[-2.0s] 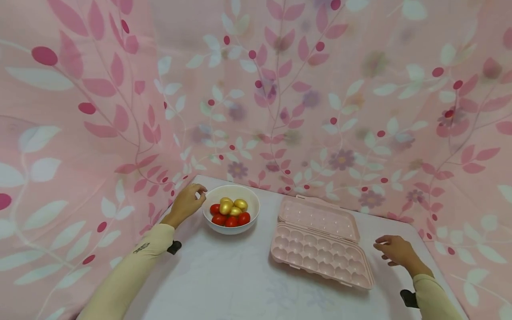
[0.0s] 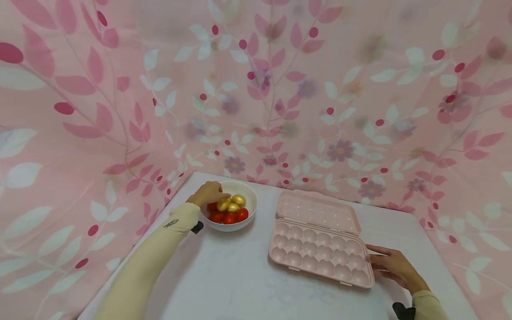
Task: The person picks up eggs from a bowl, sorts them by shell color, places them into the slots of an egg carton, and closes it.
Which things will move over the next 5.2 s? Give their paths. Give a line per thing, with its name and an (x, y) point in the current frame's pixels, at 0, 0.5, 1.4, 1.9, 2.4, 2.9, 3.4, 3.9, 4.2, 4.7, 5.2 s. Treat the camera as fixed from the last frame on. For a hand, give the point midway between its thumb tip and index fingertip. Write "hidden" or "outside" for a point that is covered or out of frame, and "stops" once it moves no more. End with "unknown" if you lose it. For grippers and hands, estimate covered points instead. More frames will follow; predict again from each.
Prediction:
gold egg: (223, 204) (223, 205) (242, 190) (264, 198) (279, 213) (283, 220) (285, 225) stops
left hand: (223, 197) (224, 202) (244, 189) (265, 196) (281, 211) (286, 222) (286, 227) (285, 229) (285, 229) (274, 214) (252, 194)

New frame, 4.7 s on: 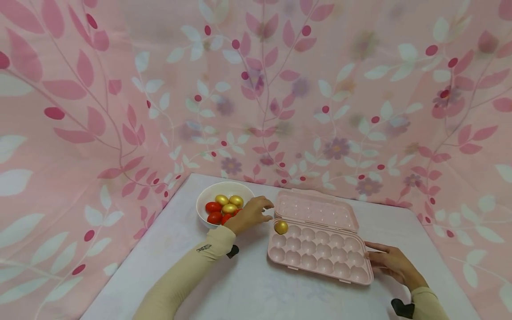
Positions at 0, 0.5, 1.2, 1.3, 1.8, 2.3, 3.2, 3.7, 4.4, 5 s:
gold egg: (236, 202) (236, 202) (236, 202) (236, 202) (239, 204) (241, 204) (243, 196) (259, 194) (284, 210) (295, 219)
left hand: (272, 214) (249, 195) (238, 203) (238, 204) (238, 204) (241, 205) (244, 192) (259, 193) (285, 210) (296, 220)

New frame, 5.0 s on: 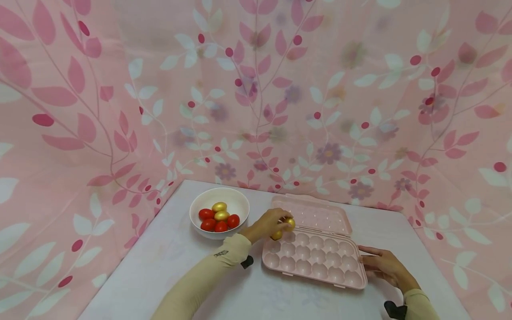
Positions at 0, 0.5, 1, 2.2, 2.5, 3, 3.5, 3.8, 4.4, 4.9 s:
gold egg: (289, 224) (291, 232) stops
left hand: (290, 224) (292, 233) (291, 233) (252, 205) (237, 204) (227, 206) stops

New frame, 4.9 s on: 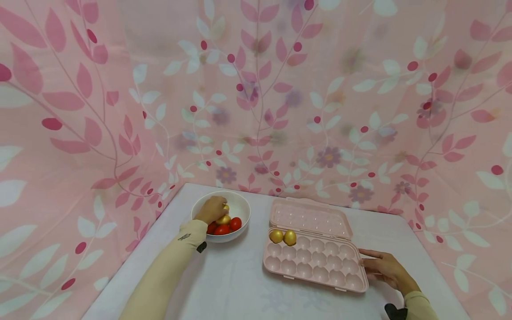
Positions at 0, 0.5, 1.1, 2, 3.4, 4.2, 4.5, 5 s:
gold egg: (226, 209) (227, 205) (235, 199) (273, 206) (304, 230) (305, 241) stops
left hand: (225, 208) (228, 206) (235, 199) (275, 204) (307, 232) (305, 241) (304, 233) (271, 210)

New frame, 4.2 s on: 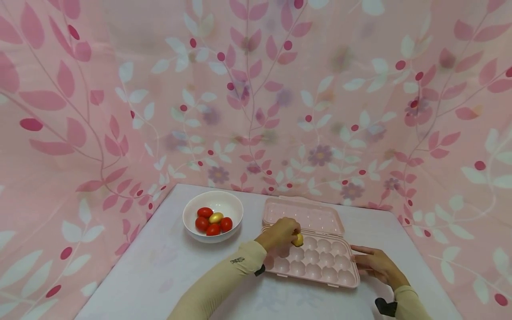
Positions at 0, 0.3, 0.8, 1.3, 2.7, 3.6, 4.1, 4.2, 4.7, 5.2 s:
gold egg: (216, 218) (216, 218) (216, 218) (216, 218) hidden (228, 204) (252, 200) (258, 201) (277, 208) (300, 220)
left hand: (298, 239) (297, 231) (263, 209) (228, 209) (217, 219) (229, 207) (254, 203) (260, 205) (281, 212) (305, 224)

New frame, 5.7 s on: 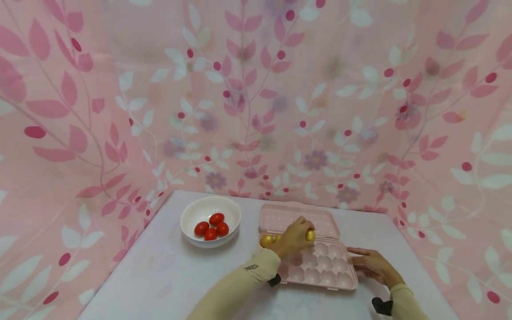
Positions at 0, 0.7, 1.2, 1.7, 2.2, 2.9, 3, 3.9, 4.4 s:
gold egg: (310, 235) (313, 244) (312, 247) stops
left hand: (313, 239) (316, 248) (313, 249) (311, 240) (275, 217) (226, 210) (223, 213) (215, 223) (215, 220)

